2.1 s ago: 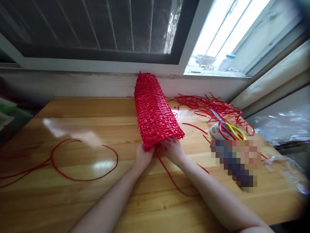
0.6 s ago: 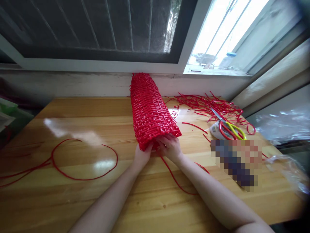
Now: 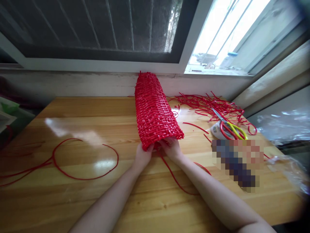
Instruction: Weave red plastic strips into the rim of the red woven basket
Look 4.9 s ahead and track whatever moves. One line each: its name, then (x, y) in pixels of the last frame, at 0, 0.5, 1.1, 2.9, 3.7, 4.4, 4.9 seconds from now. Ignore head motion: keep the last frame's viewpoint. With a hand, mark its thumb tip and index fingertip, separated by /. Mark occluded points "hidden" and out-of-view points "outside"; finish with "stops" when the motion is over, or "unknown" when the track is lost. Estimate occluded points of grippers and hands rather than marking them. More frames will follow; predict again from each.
red woven basket: (154, 110) (153, 110) (150, 111) (138, 116) (142, 115) (142, 115) (145, 114)
long red plastic strip: (179, 186) (179, 185) (183, 186) (182, 176) (185, 180) (187, 183) (189, 183)
left hand: (156, 142)/(155, 139) (155, 141)/(154, 138) (153, 140)/(150, 134) (154, 140)/(156, 141) (155, 142)/(153, 139) (155, 141)/(155, 141) (154, 142)/(151, 137)
right hand: (159, 139)/(156, 139) (160, 138)/(155, 137) (158, 144)/(152, 134) (155, 134)/(157, 137) unknown

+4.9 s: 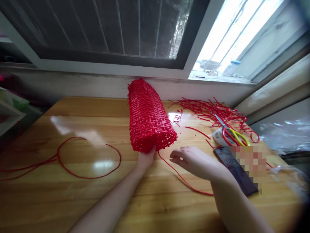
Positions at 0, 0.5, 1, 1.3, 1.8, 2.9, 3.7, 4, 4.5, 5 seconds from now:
red woven basket: (148, 116) (156, 114) (157, 114) (152, 114) (154, 115) (155, 115) (145, 115) (135, 118) (139, 119) (138, 118)
long red plastic strip: (190, 187) (184, 188) (186, 191) (194, 197) (210, 207) (209, 171) (187, 209) (175, 216) (161, 205) (163, 193)
left hand: (157, 145)/(153, 139) (159, 145)/(155, 138) (160, 144)/(160, 141) (159, 145)/(160, 143) (161, 146)/(161, 142) (162, 145)/(162, 146) (161, 145)/(160, 145) (157, 142)/(158, 143) (160, 143)/(161, 145) unknown
right hand: (171, 157)/(169, 160) (159, 128)/(156, 125) (161, 148)/(160, 146) (168, 164)/(160, 159) (175, 148)/(171, 149) (212, 119)/(215, 111) (159, 173)/(167, 191) (158, 188)/(162, 197) (161, 160)/(152, 156) (155, 145)/(149, 141)

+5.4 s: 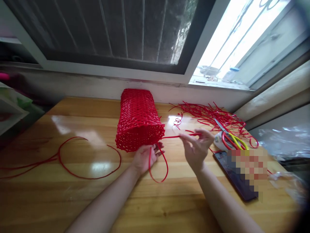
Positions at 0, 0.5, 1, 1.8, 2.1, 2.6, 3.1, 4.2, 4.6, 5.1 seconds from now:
red woven basket: (139, 120) (142, 120) (152, 118) stops
long red plastic strip: (156, 181) (192, 174) (189, 197) (185, 171) (182, 172) (183, 172) (182, 172) (181, 180) (185, 173) (187, 174)
left hand: (152, 143)/(157, 142) (159, 144)/(160, 144) (162, 148)/(162, 147) (158, 143)/(159, 144) stops
right hand: (183, 136)/(181, 134) (179, 139)/(178, 138) (174, 151)/(171, 149) (169, 142)/(166, 142) (166, 141)/(163, 141) (167, 139)/(164, 137) (165, 140)/(161, 136) (164, 142)/(159, 140) stops

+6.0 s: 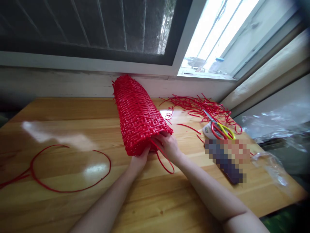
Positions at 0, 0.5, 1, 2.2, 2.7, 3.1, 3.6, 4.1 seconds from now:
red woven basket: (139, 115) (142, 115) (140, 115) (131, 119) stops
long red plastic strip: (173, 172) (174, 171) (172, 169) (171, 169) (186, 191) (185, 190) (184, 189) (182, 213)
left hand: (151, 143)/(151, 140) (153, 144)/(152, 141) (150, 143)/(150, 150) (149, 142)/(149, 148) (149, 142)/(151, 142) (149, 141)/(150, 137) (149, 141)/(152, 143) (152, 142)/(149, 145)
right hand: (153, 139)/(150, 136) (154, 135)/(151, 131) (162, 150)/(163, 153) (176, 168)/(182, 173) outside unknown

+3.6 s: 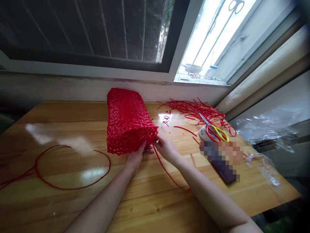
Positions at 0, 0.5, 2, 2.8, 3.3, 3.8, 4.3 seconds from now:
red woven basket: (129, 121) (129, 121) (139, 113) stops
long red plastic strip: (179, 186) (177, 209) (198, 134) (200, 127) (200, 128) (186, 130) (184, 186)
left hand: (147, 141)/(149, 143) (149, 142)/(147, 145) (150, 142)/(146, 138) stops
right hand: (153, 142)/(150, 141) (153, 154)/(154, 154) (193, 137)/(185, 144) (219, 114)/(219, 112) (227, 116)/(226, 116) (206, 116)/(203, 116) (162, 148)/(155, 149)

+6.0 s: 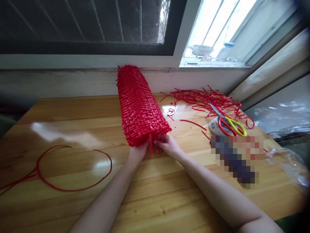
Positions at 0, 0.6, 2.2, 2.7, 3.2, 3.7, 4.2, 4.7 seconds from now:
long red plastic strip: (151, 146) (164, 190) (170, 180) (171, 176) (164, 165) (160, 157) (153, 145) (159, 163)
right hand: (153, 142)/(152, 143) (160, 138)/(156, 134) (154, 130)/(153, 125) (153, 129)/(151, 125) (156, 130)/(153, 125) (157, 136)/(155, 134) (156, 139)/(155, 146) (169, 178)/(170, 179)

